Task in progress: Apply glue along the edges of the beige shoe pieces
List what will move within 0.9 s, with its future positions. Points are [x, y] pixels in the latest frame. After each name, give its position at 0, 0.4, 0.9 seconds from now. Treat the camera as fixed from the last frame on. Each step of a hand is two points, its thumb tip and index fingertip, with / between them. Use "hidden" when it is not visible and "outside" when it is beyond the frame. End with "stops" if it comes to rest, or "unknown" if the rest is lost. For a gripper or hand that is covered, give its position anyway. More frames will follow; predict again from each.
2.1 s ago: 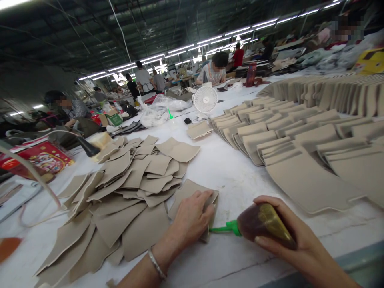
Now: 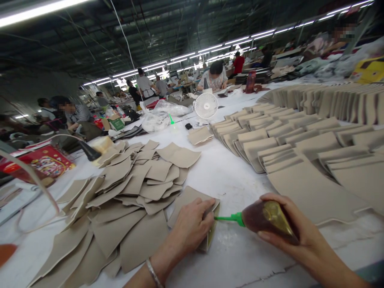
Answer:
glue bottle with green nozzle: [266, 219] [266, 216] [285, 207]
right hand: [259, 221]/[262, 198] [259, 218]/[262, 196] [281, 206]/[274, 191]

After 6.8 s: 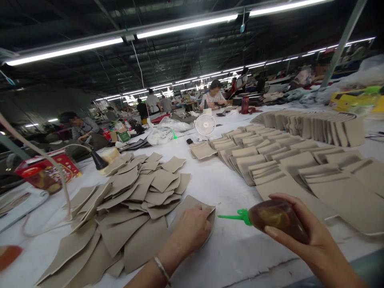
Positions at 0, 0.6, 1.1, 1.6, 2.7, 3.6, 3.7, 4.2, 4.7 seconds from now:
glue bottle with green nozzle: [275, 219] [246, 216] [250, 210] [252, 215] [252, 237] [251, 246] [253, 238] [255, 229] [253, 232]
right hand: [266, 225]/[272, 199] [239, 219]/[241, 199] [242, 216]/[247, 196] [246, 218]/[249, 200] [247, 239]/[247, 217] [248, 246]/[246, 221] [248, 241]/[248, 219] [250, 233]/[253, 214] [248, 230]/[251, 210]

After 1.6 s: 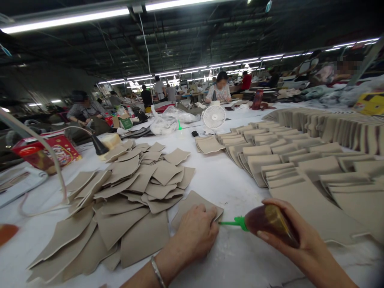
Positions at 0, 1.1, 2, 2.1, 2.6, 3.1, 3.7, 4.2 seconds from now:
glue bottle with green nozzle: [269, 223] [267, 248] [266, 259] [270, 251] [272, 241] [269, 242] [273, 227] [270, 227]
left hand: [213, 222]/[218, 220] [213, 223]/[218, 216] [211, 223]/[219, 212] [211, 223]/[219, 213] [211, 222]/[219, 215] [211, 220]/[221, 212] stops
right hand: [261, 225]/[265, 205] [261, 250]/[261, 224] [263, 259]/[261, 230] [264, 254]/[263, 227] [266, 244]/[270, 223] [263, 240]/[266, 217] [265, 233]/[273, 210] [264, 230]/[270, 208]

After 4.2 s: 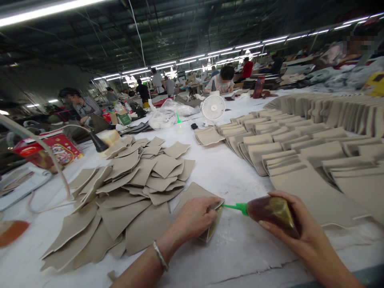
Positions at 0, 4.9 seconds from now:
glue bottle with green nozzle: [270, 214] [309, 226]
beige shoe piece: [197, 206] [210, 139]
beige shoe piece: [176, 150] [206, 218]
left hand: [212, 212]/[223, 202] [221, 234]/[208, 199]
right hand: [264, 217]/[270, 195] [328, 221]/[299, 211]

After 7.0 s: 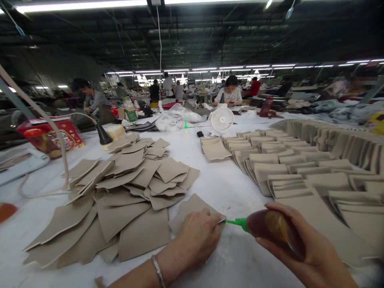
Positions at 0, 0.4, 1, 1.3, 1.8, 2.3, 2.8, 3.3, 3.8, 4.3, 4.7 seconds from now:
glue bottle with green nozzle: [273, 230] [276, 229] [279, 233] [276, 241] [273, 260] [274, 260] [277, 262] [275, 266] [279, 246] [270, 269] [270, 277]
left hand: [215, 225]/[219, 228] [215, 226]/[219, 232] [215, 224]/[226, 225] [214, 226]/[226, 233] [215, 226]/[226, 230] [213, 226]/[227, 226] [214, 227]/[228, 227] [214, 227]/[228, 226] [214, 226]/[227, 222] [212, 225]/[226, 218] [211, 225]/[224, 218]
right hand: [263, 234]/[268, 210] [266, 233]/[272, 210] [268, 234]/[273, 213] [269, 239]/[271, 219] [266, 255]/[268, 230] [267, 260]/[269, 235] [271, 260]/[274, 235] [271, 260]/[273, 236] [272, 247]/[279, 227] [268, 265]/[269, 238] [267, 269]/[268, 243]

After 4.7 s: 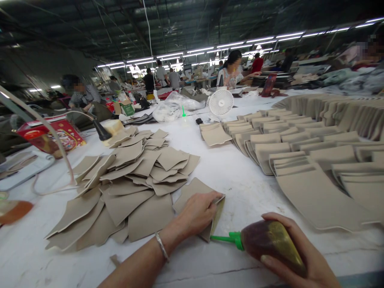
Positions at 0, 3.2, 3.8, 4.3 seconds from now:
glue bottle with green nozzle: [270, 245] hidden hidden [312, 239]
beige shoe piece: [199, 202] [221, 147] stops
beige shoe piece: [190, 164] [189, 161] [195, 188] [205, 212]
left hand: [213, 205]/[226, 198] [199, 165]/[192, 160] [189, 203]/[197, 204] [212, 239]/[215, 225]

